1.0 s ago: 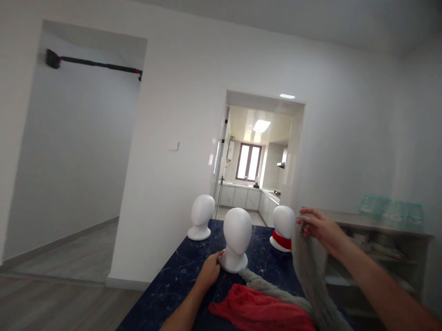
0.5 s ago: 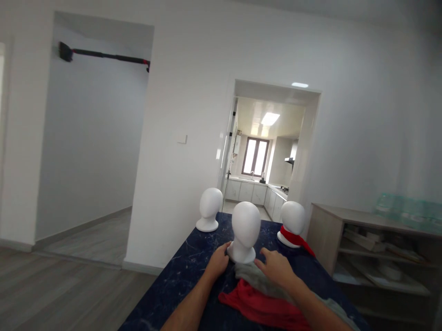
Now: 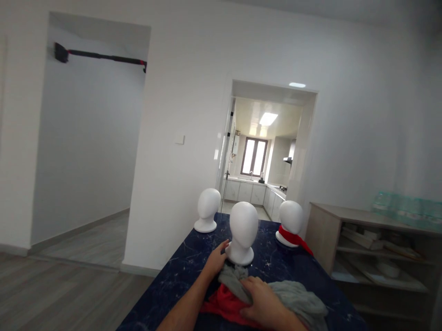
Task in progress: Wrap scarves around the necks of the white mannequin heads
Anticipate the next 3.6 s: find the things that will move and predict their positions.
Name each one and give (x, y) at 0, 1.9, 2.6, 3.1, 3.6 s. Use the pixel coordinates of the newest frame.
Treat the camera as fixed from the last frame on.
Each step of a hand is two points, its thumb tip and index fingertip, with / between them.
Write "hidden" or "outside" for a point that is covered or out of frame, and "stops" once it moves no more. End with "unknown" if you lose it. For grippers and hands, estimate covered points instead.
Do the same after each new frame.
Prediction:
gray scarf: (287, 294) (243, 291) (281, 293) (228, 259) (214, 244)
coral pink scarf: (228, 306) (228, 306) (285, 321) (243, 288) (237, 262)
white mannequin head: (242, 232) (197, 223) stops
left hand: (225, 258)/(228, 240) (202, 240)/(186, 228) (265, 327)/(276, 286) (257, 257)/(258, 251) (233, 234)/(230, 231)
right hand: (244, 319)/(238, 284) (214, 250)/(217, 243) (311, 283)/(309, 284) (311, 283)/(308, 284) unknown

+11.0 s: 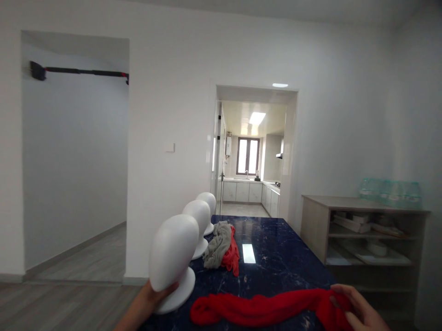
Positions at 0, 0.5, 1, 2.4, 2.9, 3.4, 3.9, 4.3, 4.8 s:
bright red scarf: hidden (253, 309) hidden (226, 239) (234, 230) (229, 237) stops
white mannequin head: (173, 262) (174, 257) (176, 251) stops

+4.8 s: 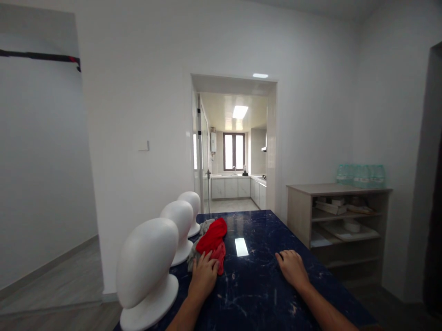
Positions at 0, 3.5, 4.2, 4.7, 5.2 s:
white mannequin head: (148, 272) hidden hidden (231, 249) (254, 236)

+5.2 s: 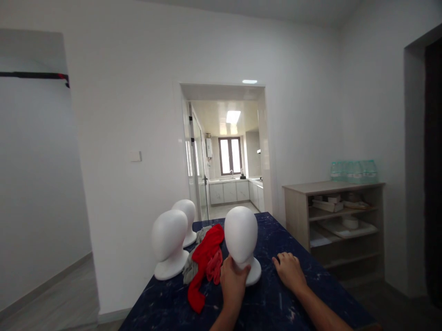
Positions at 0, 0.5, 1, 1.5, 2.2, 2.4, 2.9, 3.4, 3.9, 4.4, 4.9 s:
bright red scarf: (205, 253) (205, 253) (205, 253) (204, 251) (207, 246) (197, 237) (190, 237) (156, 262) (191, 239) (240, 196) (232, 208)
left hand: (245, 266)/(235, 254) (246, 270)/(237, 257) (241, 287)/(228, 261) (193, 263)/(199, 254) (200, 207)/(199, 216) (198, 185)/(195, 192) (202, 173)/(203, 175) (175, 148)/(179, 147) (145, 130)/(137, 127) (144, 137)/(130, 135) (137, 144)/(134, 133)
right hand: (274, 257)/(277, 261) (274, 258)/(277, 260) (274, 257)/(276, 260) (274, 258)/(277, 261) (275, 258)/(277, 261) (276, 257)/(276, 257) (238, 261)/(243, 235) (201, 278)/(194, 274) (231, 254)/(238, 280) (284, 198)/(295, 216) (284, 239)/(291, 246)

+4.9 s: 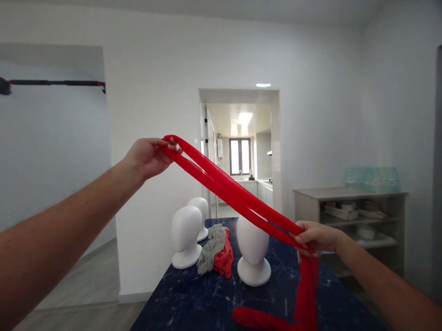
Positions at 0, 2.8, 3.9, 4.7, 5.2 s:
bright red scarf: (252, 207) (246, 308) (264, 195) (274, 265) (272, 272)
right hand: (297, 240)/(303, 247) (308, 299)/(293, 282) (289, 202)/(290, 204) (265, 239)/(266, 241) (265, 250)/(271, 248)

